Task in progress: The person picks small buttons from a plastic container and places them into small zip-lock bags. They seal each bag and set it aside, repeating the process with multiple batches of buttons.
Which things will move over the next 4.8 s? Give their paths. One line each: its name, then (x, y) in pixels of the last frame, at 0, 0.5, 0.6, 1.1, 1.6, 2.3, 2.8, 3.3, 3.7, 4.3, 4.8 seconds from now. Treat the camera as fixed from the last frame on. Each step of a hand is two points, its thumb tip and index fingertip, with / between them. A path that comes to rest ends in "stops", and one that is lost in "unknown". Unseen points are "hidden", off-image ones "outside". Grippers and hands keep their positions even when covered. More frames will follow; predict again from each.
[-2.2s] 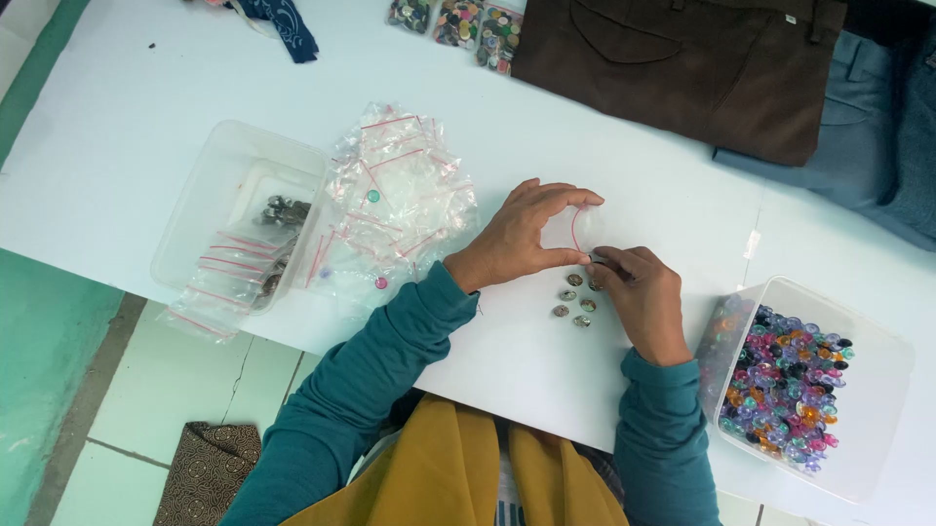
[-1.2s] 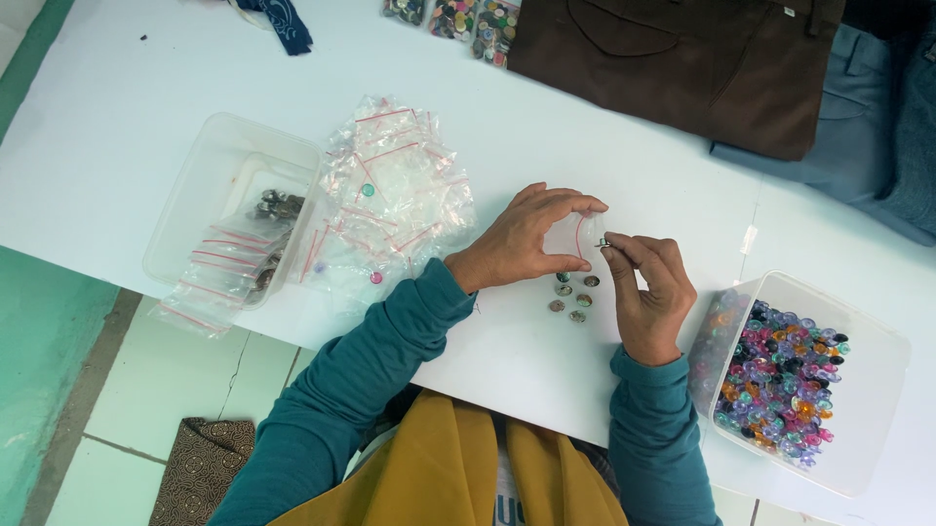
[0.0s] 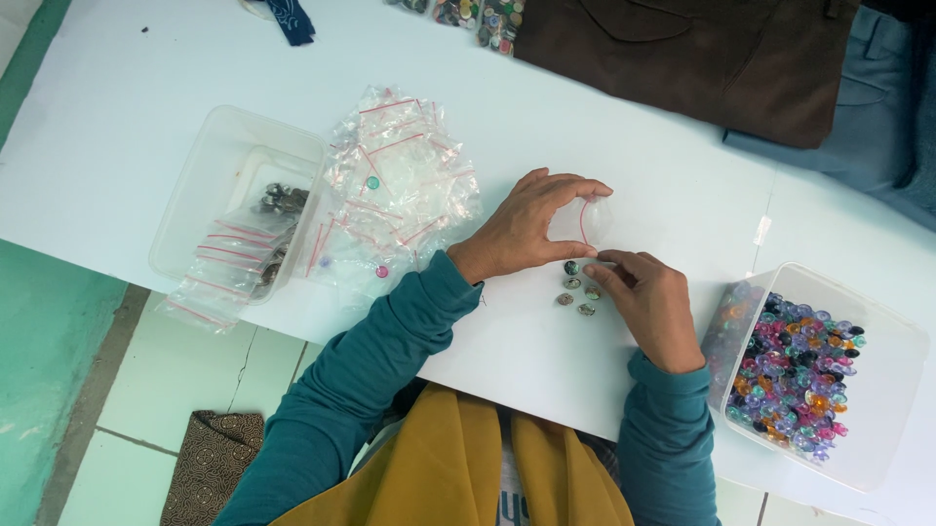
small clear zip-lock bag: (584, 221) (584, 224) (584, 224) (595, 244) (594, 246) (590, 242) (594, 247) (596, 259) (595, 259) (592, 244) (592, 247)
round metal button: (592, 270) (604, 263) (606, 261) (619, 252) (610, 252) hidden hidden hidden hidden hidden hidden
round metal button: (570, 266) (592, 264) (596, 264) (618, 262) hidden hidden hidden hidden hidden hidden hidden
round metal button: (592, 291) (592, 291) (592, 291) (592, 291) (592, 291) (590, 293) (590, 340) (627, 280) (614, 258) hidden hidden
left hand: (598, 255)/(604, 190) (598, 258)/(606, 193) (598, 257)/(607, 193) (605, 281)/(619, 216) (605, 284)/(620, 219) (603, 277)/(616, 212) (605, 281)/(619, 220) (608, 297)/(627, 231) (609, 297)/(627, 229) (605, 281)/(621, 213) (600, 286)/(622, 227)
right hand: (589, 261)/(600, 257) (588, 263)/(589, 263) (594, 258)/(600, 256) (623, 256)/(625, 252) (625, 250)/(631, 241) (573, 316)/(599, 281) (587, 343)/(582, 331) (622, 278)/(619, 260) (620, 270)/(621, 248) (547, 305)/(558, 285) (547, 343)/(541, 327)

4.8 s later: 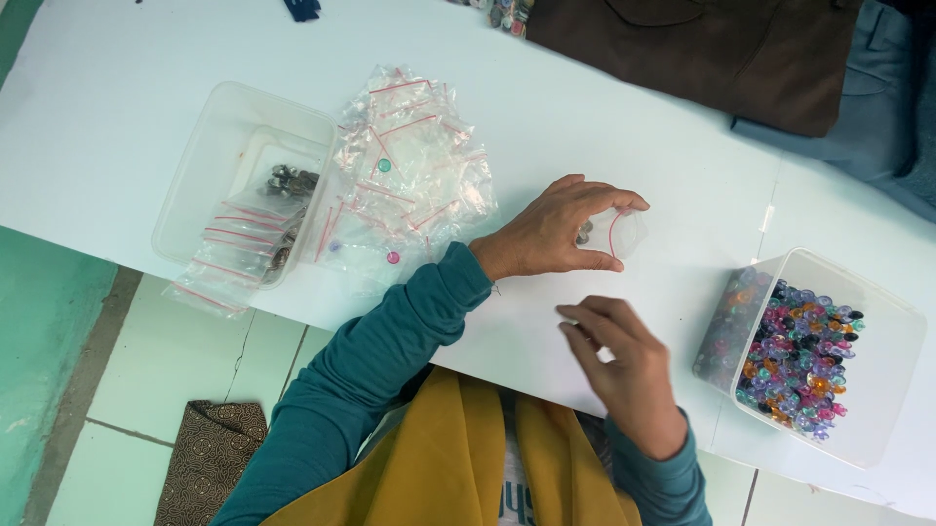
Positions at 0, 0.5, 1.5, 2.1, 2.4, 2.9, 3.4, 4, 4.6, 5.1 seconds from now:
small clear zip-lock bag: (610, 232) (611, 239) (608, 214) (638, 216) (640, 216) (644, 215) (645, 225) (623, 210) (637, 222) (641, 207)
left hand: (617, 271)/(640, 211) (625, 278)/(644, 211) (604, 204)/(636, 180) (610, 251)/(624, 197) (616, 253)/(632, 199) (620, 239)/(614, 230) (625, 231)/(622, 227) (619, 245)/(608, 233) (619, 253)/(612, 243) (630, 240)/(626, 231)
right hand: (566, 327)/(561, 311) (643, 258)/(650, 240) (632, 228)/(645, 201) (635, 221)/(634, 224) (626, 227)/(628, 220) (638, 223)/(634, 213) (643, 224)/(640, 218) (635, 228)/(633, 214) (638, 229)/(638, 228) (653, 220)/(637, 227)

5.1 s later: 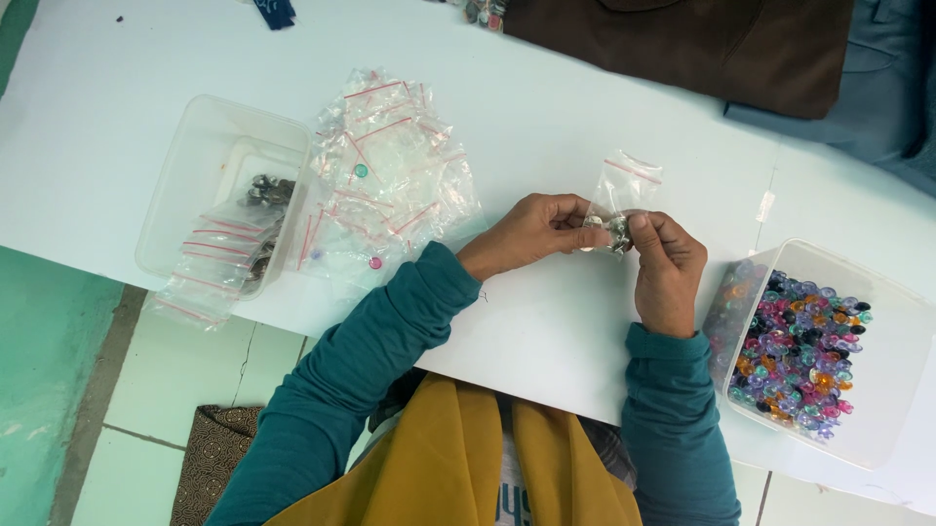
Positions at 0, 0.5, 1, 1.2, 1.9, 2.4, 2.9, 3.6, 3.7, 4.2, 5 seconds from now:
small clear zip-lock bag: (622, 203) (627, 206) (631, 207) (628, 207) (628, 208) (615, 228) (614, 234) (595, 225) (606, 226) (600, 234) (600, 225)
left hand: (609, 238)/(608, 228) (596, 228)/(607, 214) (596, 222)/(613, 202) (596, 223)/(613, 211) (600, 222)/(608, 217) (602, 226)/(605, 220) (605, 240)/(608, 235) (597, 215)/(598, 212) (603, 228)/(602, 222) stops
right hand: (635, 216)/(620, 223) (624, 216)/(630, 216) (643, 217)/(648, 199) (627, 220)/(631, 215) (619, 219)/(620, 218) (608, 225)/(611, 220) (615, 221)/(620, 226) (586, 240)/(594, 235) (584, 235)/(591, 231) (569, 248)/(573, 247) (619, 225)/(622, 222)

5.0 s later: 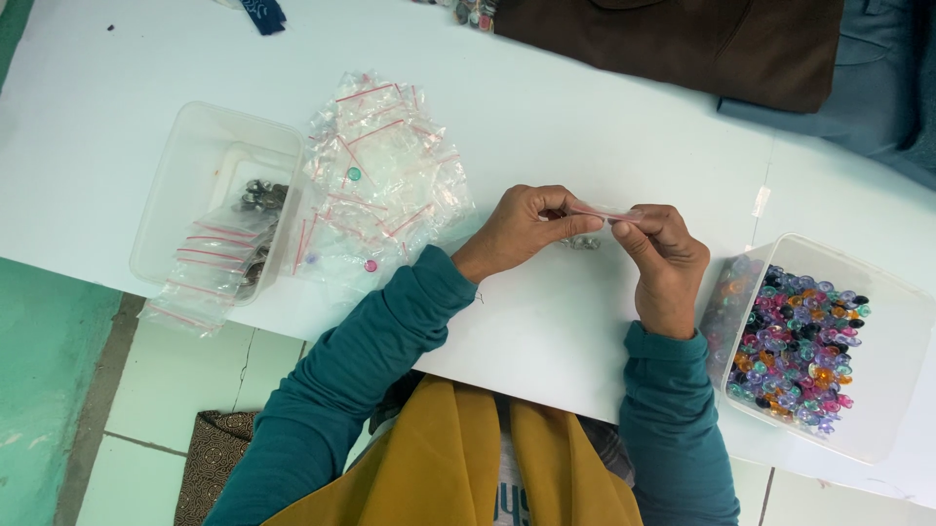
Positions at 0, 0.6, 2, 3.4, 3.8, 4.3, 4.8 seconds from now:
small clear zip-lock bag: (595, 224) (605, 223) (600, 222) (597, 228) (601, 226) (574, 228) (520, 246)
left hand: (598, 224)/(598, 220) (596, 228)/(598, 218) (596, 222)/(594, 219) (594, 218)/(595, 215) (589, 209)/(592, 207) (574, 193)/(578, 189) (397, 245)/(410, 221)
right hand: (614, 222)/(617, 219) (594, 236)/(605, 225) (606, 226)/(610, 222) (621, 221)/(620, 219) (574, 232)/(581, 230) (560, 239)/(565, 240) (518, 260)/(519, 260)

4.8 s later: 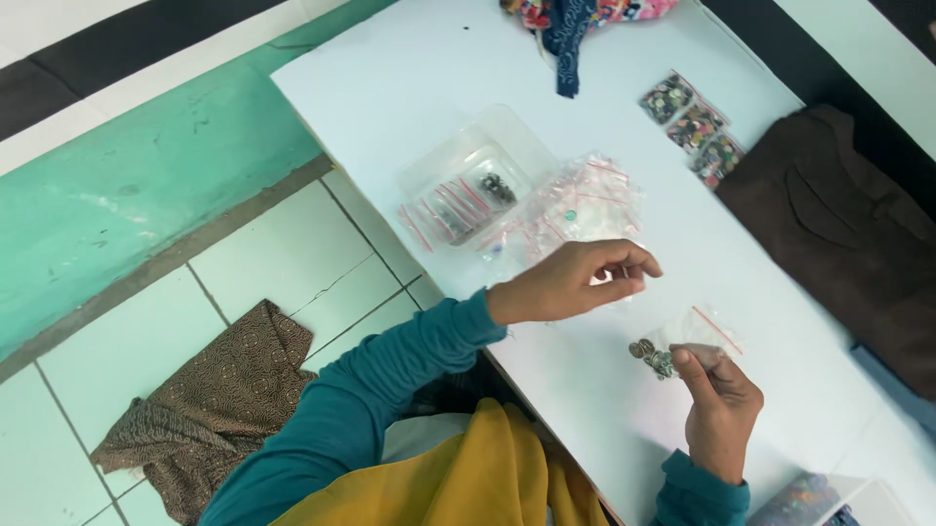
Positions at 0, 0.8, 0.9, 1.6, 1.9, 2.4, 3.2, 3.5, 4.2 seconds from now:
small clear zip-lock bag: (684, 345) (513, 157) (512, 159) (494, 184) hidden hidden hidden hidden hidden
left hand: (638, 285)/(657, 276) (488, 223)/(486, 210) (487, 211)/(484, 209) (485, 204)/(478, 210) (531, 220)/(534, 214) (816, 512)/(821, 505) outside outside outside
right hand: (677, 354)/(674, 355) (520, 161)/(520, 155) (525, 161)/(529, 159) (503, 206)/(506, 196) (580, 243)/(572, 228) outside/(876, 518) outside outside outside

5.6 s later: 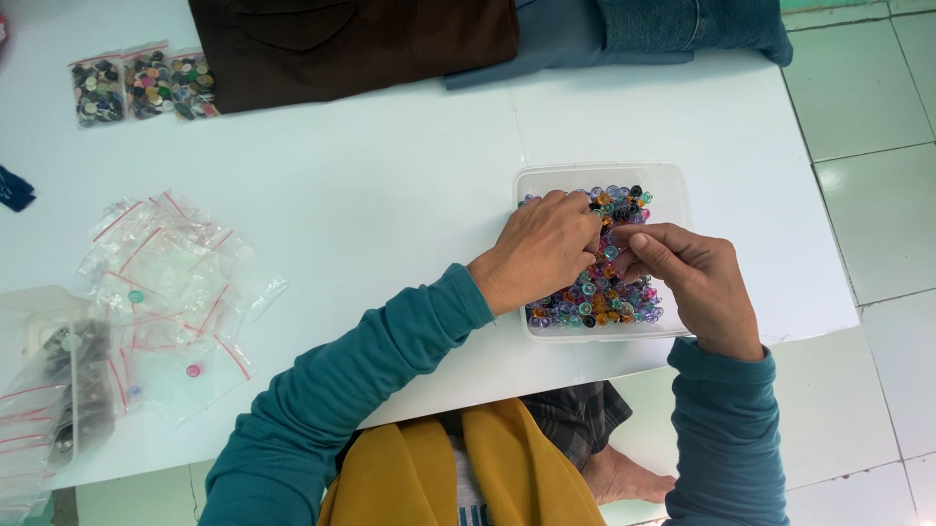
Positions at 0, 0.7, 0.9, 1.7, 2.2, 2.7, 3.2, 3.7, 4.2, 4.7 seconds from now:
dark round button: hidden (389, 240) (377, 242) (363, 243) stops
dark round button: hidden (411, 254) (387, 244) (385, 234) stops
left hand: (589, 257)/(580, 247) (362, 250)/(358, 246) (351, 254)/(348, 251) (348, 253)/(346, 244) (481, 265)/(485, 248) (589, 241)/(599, 223) (558, 238)/(566, 231) (600, 252)/(611, 254) (585, 236)/(595, 226) (578, 236)/(588, 222)
right hand: (639, 240)/(619, 232) (414, 258)/(390, 238) (391, 251)/(370, 229) (395, 248)/(374, 222) (531, 260)/(513, 235) (638, 243)/(626, 223) (612, 268)/(610, 258) (622, 263)/(617, 256) (585, 325)/(580, 275) (641, 257)/(639, 229)

